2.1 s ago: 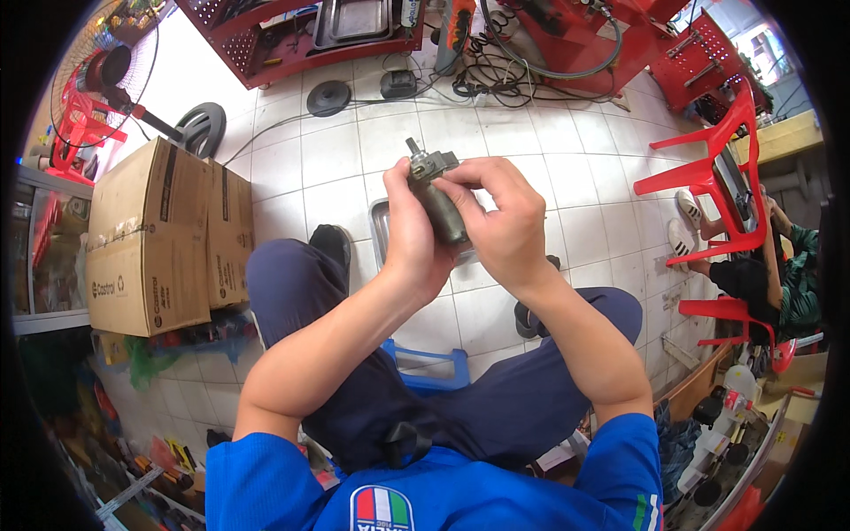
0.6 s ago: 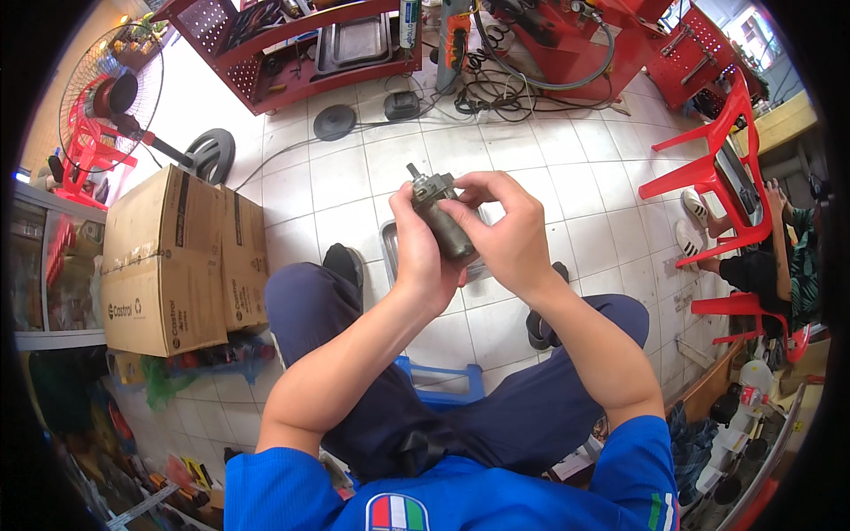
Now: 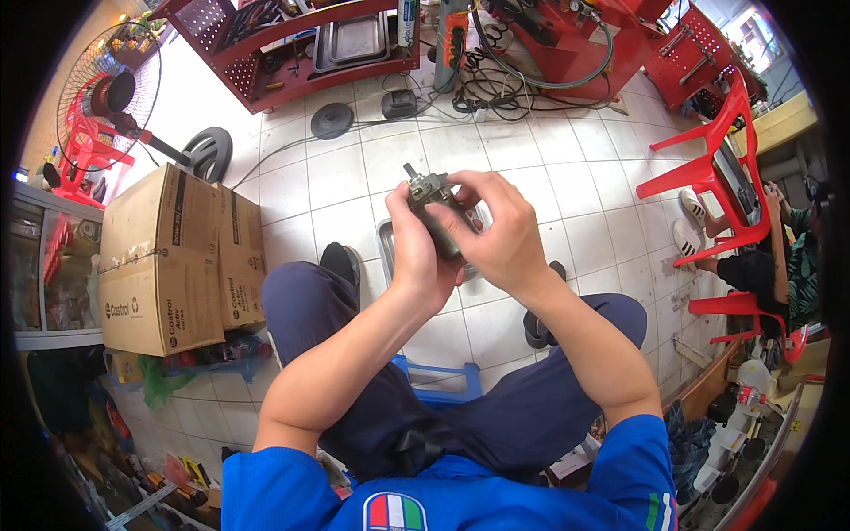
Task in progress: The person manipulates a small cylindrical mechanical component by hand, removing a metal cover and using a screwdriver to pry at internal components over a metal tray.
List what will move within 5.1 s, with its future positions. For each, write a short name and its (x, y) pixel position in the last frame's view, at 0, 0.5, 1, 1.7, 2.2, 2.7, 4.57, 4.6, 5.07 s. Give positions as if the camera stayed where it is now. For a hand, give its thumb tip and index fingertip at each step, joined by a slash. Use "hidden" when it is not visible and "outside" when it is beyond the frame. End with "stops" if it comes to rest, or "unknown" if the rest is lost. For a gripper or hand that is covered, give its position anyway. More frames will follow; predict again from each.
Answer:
cylindrical metal starter motor: (434, 211) (433, 211) (433, 211) (438, 217) (384, 218) (345, 222) (360, 205) (360, 204) (367, 204)
left hand: (401, 185)/(458, 192) (402, 185)/(460, 192) (403, 186)/(459, 190) (398, 185)/(455, 187) (347, 192)/(399, 200) (301, 200)/(355, 201) (317, 187)/(374, 184) stops
right hand: (445, 204)/(455, 196) (446, 206)/(458, 196) (442, 208)/(455, 193) (460, 195)/(474, 201) (487, 241)/(498, 226) (448, 281)/(472, 259) (493, 317)/(499, 279) stops

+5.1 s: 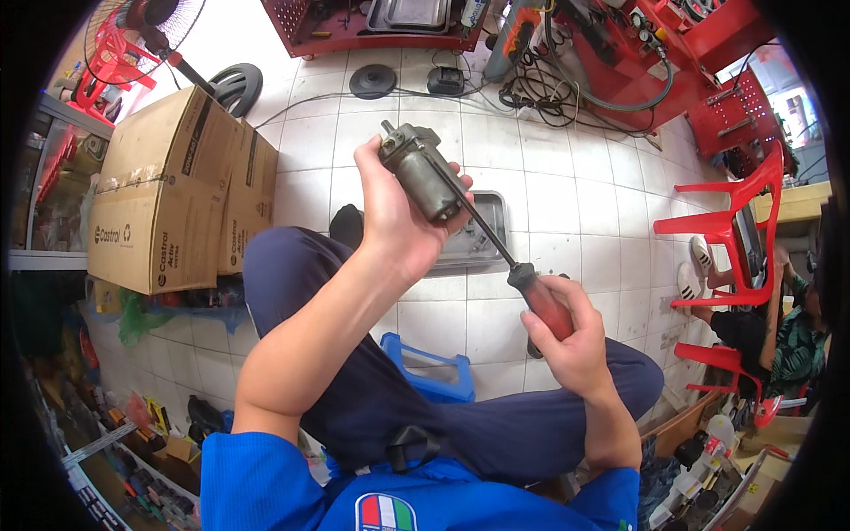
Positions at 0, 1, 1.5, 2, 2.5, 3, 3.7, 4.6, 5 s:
cylindrical metal starter motor: (421, 173) (419, 169) (405, 166) (402, 163) stops
screwdriver with red and black handle: (509, 259) (508, 249) (499, 238) (498, 233) (494, 234) (499, 228) (489, 232) (497, 231) (496, 229)
left hand: (377, 141)/(439, 153) (373, 140)/(432, 150) (360, 141)/(420, 147) (355, 140)/(418, 145) stops
right hand: (525, 318)/(537, 280) (558, 308)/(550, 281) (542, 303)/(548, 276) (543, 310)/(559, 272) (549, 309)/(560, 275) (552, 304)/(558, 268) (543, 310)/(542, 276) (552, 304)/(551, 272) (548, 304)/(546, 273)

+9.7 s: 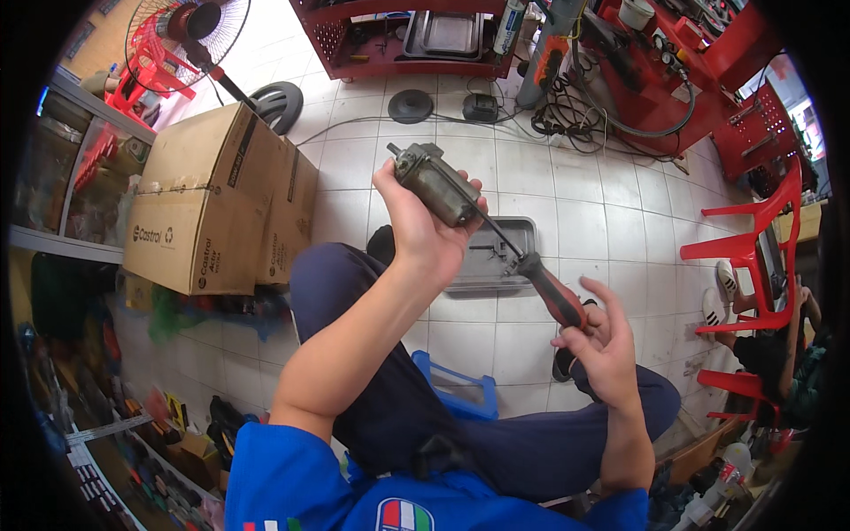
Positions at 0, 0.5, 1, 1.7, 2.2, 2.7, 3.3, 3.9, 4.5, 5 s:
screwdriver with red and black handle: (517, 252) (520, 249) (518, 255) (518, 256) (515, 262) (514, 256) (511, 257) (513, 264) (504, 281) (517, 266)
right hand: (582, 312)/(568, 297) (574, 319)/(570, 291) (572, 330)/(573, 293) (570, 326)/(564, 305) (564, 327)/(569, 295) (563, 326)/(556, 307) (558, 336)/(556, 307) (551, 342)/(544, 315) (546, 350)/(525, 329) (559, 335)/(538, 308)

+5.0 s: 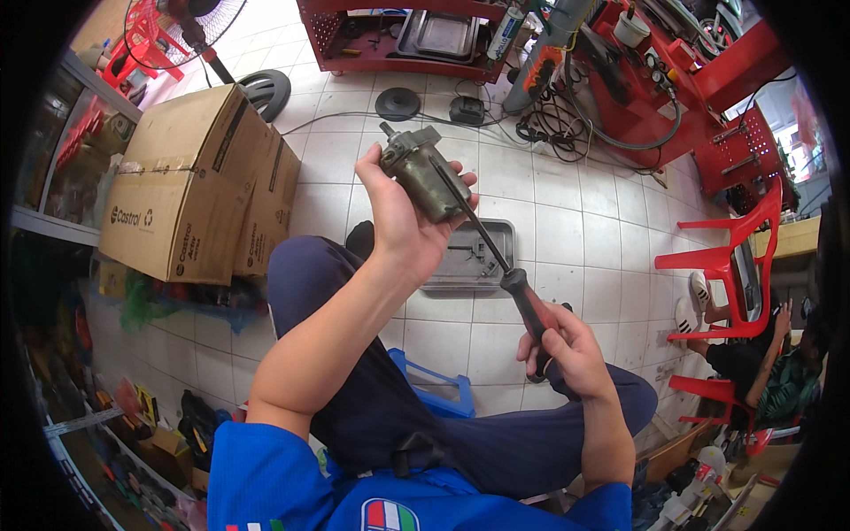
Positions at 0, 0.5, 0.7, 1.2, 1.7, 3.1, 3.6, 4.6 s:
cylindrical metal starter motor: (422, 173) (430, 174) (431, 175) (431, 174) (432, 175) (370, 173) (388, 181) (407, 186)
screwdriver with red and black handle: (503, 264) (504, 264) (504, 264) (504, 264) (505, 262) (456, 272) (450, 259) (454, 257)
left hand: (371, 146)/(440, 154) (381, 147)/(444, 156) (381, 146)/(446, 156) (380, 147)/(446, 157) (381, 145)/(448, 157) (322, 147)/(386, 151) (356, 151)/(408, 164) (345, 138)/(427, 168)
right hand: (544, 332)/(522, 306) (544, 329)/(522, 305) (546, 330)/(523, 305) (545, 329)/(523, 305) (542, 331)/(527, 300) (458, 292)/(466, 292) (461, 282)/(470, 272) (487, 254)/(491, 252)

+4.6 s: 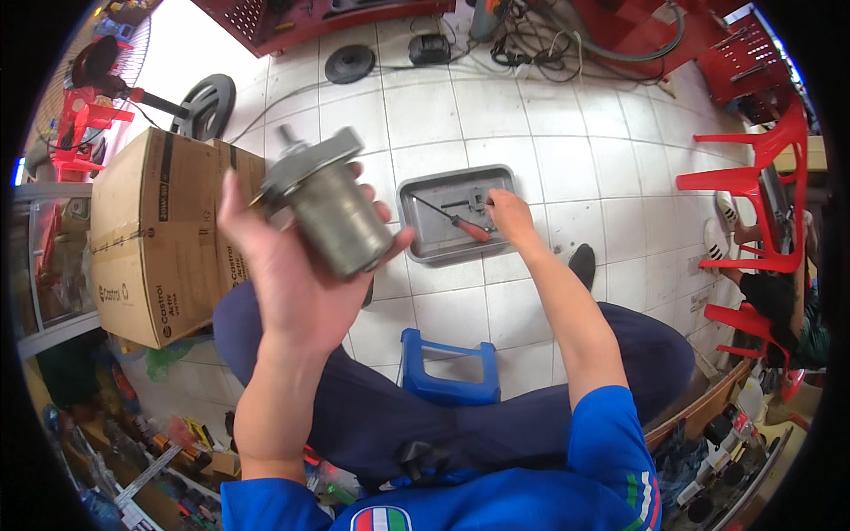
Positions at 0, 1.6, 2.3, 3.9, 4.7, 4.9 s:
cylindrical metal starter motor: (327, 202) (496, 222) (497, 227) (507, 242) stops
small metal screw: hidden (550, 216) (545, 220) (524, 221) stops
left hand: (225, 177)/(350, 164) (462, 159)/(519, 193) (464, 169)/(527, 199) (472, 175)/(523, 204) stops
right hand: (487, 206)/(491, 203) (559, 231)/(554, 213) (558, 234)/(557, 221) (531, 234)/(526, 225) (532, 235)/(536, 227) (533, 233)/(539, 227)

